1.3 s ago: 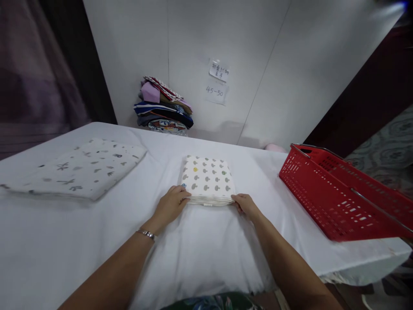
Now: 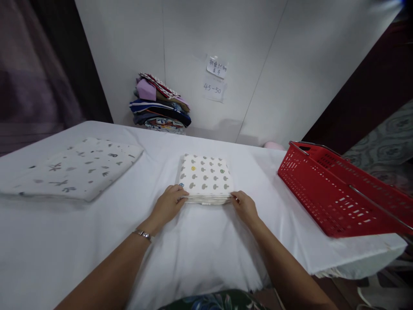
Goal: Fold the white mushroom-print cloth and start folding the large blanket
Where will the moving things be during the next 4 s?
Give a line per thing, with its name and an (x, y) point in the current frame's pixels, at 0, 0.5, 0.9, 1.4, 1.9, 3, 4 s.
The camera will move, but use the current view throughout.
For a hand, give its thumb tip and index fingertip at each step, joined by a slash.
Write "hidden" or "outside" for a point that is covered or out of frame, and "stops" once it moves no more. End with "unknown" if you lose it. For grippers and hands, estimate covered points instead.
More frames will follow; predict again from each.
left hand: (185, 197)/(189, 196) (186, 198)/(190, 196) (186, 198)/(190, 197) (185, 198)/(189, 197) (186, 198)/(189, 197) (184, 199)/(189, 198) (195, 179)/(193, 172)
right hand: (233, 198)/(229, 196) (233, 199)/(230, 197) (222, 195)/(221, 199) (225, 196)/(221, 198) (221, 199)/(217, 198) (195, 191)/(197, 177) (204, 179)/(205, 167)

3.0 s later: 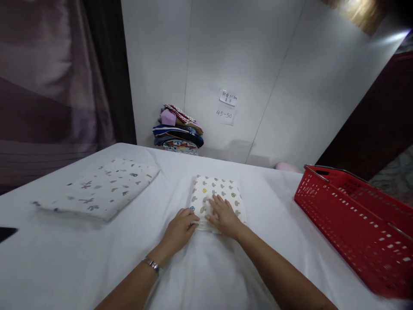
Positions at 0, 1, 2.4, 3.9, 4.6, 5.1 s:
white mushroom-print cloth: (217, 199) (215, 202) (230, 214) (231, 210) (229, 207) (229, 206)
left hand: (195, 224)/(200, 223) (206, 202)/(205, 193) (217, 226)/(206, 209) (220, 233)/(220, 225) (235, 242)/(236, 237) (234, 243)/(236, 237)
right hand: (207, 216)/(209, 200) (216, 202)/(217, 189) (254, 206)/(255, 196) (272, 218)/(268, 212) (267, 217)/(261, 212) (267, 218)/(263, 215)

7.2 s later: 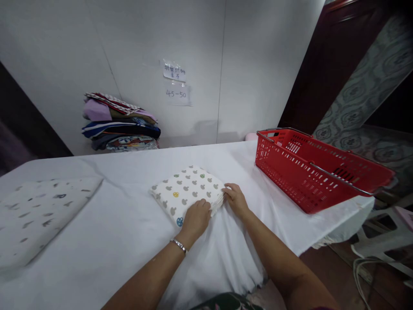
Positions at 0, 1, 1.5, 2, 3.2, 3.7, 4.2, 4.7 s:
left hand: (208, 211)/(209, 212) (207, 207)/(209, 210) (206, 205)/(207, 209) (208, 208)/(209, 211) (187, 242)/(200, 222) (167, 225)/(183, 209) (171, 214)/(182, 203) (173, 210)/(182, 199)
right hand: (227, 193)/(220, 190) (224, 194)/(219, 193) (221, 197)/(216, 194) (222, 196)/(218, 195) (222, 190)/(220, 183) (202, 230)/(193, 218) (195, 239)/(188, 215) (198, 223)/(191, 206)

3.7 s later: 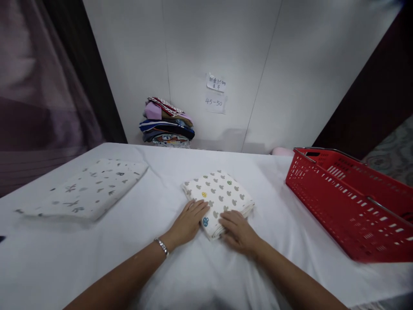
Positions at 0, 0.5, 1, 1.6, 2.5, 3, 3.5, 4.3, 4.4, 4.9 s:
white mushroom-print cloth: (218, 200) (218, 198) (219, 196) (222, 202) (212, 215) (203, 205) (204, 189) (203, 186) stops
left hand: (195, 220)/(211, 209) (199, 211)/(210, 204) (202, 208)/(210, 200) (189, 207)/(196, 195) (195, 180)/(187, 181) (194, 180)/(189, 168) (205, 189)/(205, 186) (211, 205)/(208, 207) (209, 206)/(207, 209) (207, 210)/(208, 214)
right hand: (226, 236)/(220, 221) (218, 242)/(214, 216) (222, 228)/(218, 208) (237, 226)/(233, 210) (234, 192)/(234, 188) (231, 197)/(233, 189) (239, 194)/(243, 190) (231, 192)/(226, 190) (231, 191)/(226, 190) (233, 193)/(228, 193)

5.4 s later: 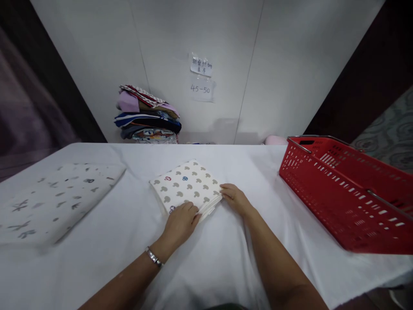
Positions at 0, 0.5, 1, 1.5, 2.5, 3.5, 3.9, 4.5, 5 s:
left hand: (199, 213)/(196, 217) (196, 210)/(194, 215) (197, 214)/(193, 220) (197, 213)/(194, 216) (196, 215)/(195, 215) (194, 218)/(198, 217) (197, 218)/(199, 217) (190, 221)/(190, 221) (196, 218)/(195, 218)
right hand: (224, 195)/(218, 193) (224, 190)/(218, 189) (224, 195)/(219, 193) (225, 196)/(218, 192) (223, 195)/(218, 193) (225, 196)/(218, 194) (225, 197)/(218, 195) (223, 202)/(215, 199) (217, 205)/(209, 202)

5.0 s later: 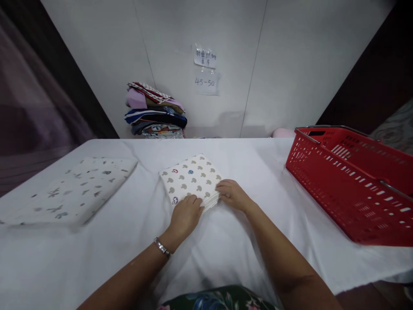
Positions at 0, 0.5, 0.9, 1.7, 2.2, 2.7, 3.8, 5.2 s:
left hand: (202, 207)/(200, 206) (203, 206)/(202, 208) (201, 217)/(204, 212) (185, 219)/(189, 215) (170, 220)/(176, 220) (158, 184)/(157, 176) (167, 175)/(172, 168) (200, 191)/(196, 180)
right hand: (221, 195)/(214, 192) (221, 193)/(215, 194) (221, 196)/(216, 196) (199, 198)/(195, 191) (177, 197)/(177, 188) (176, 197)/(176, 188) (172, 203)/(169, 191) (196, 175)/(198, 167)

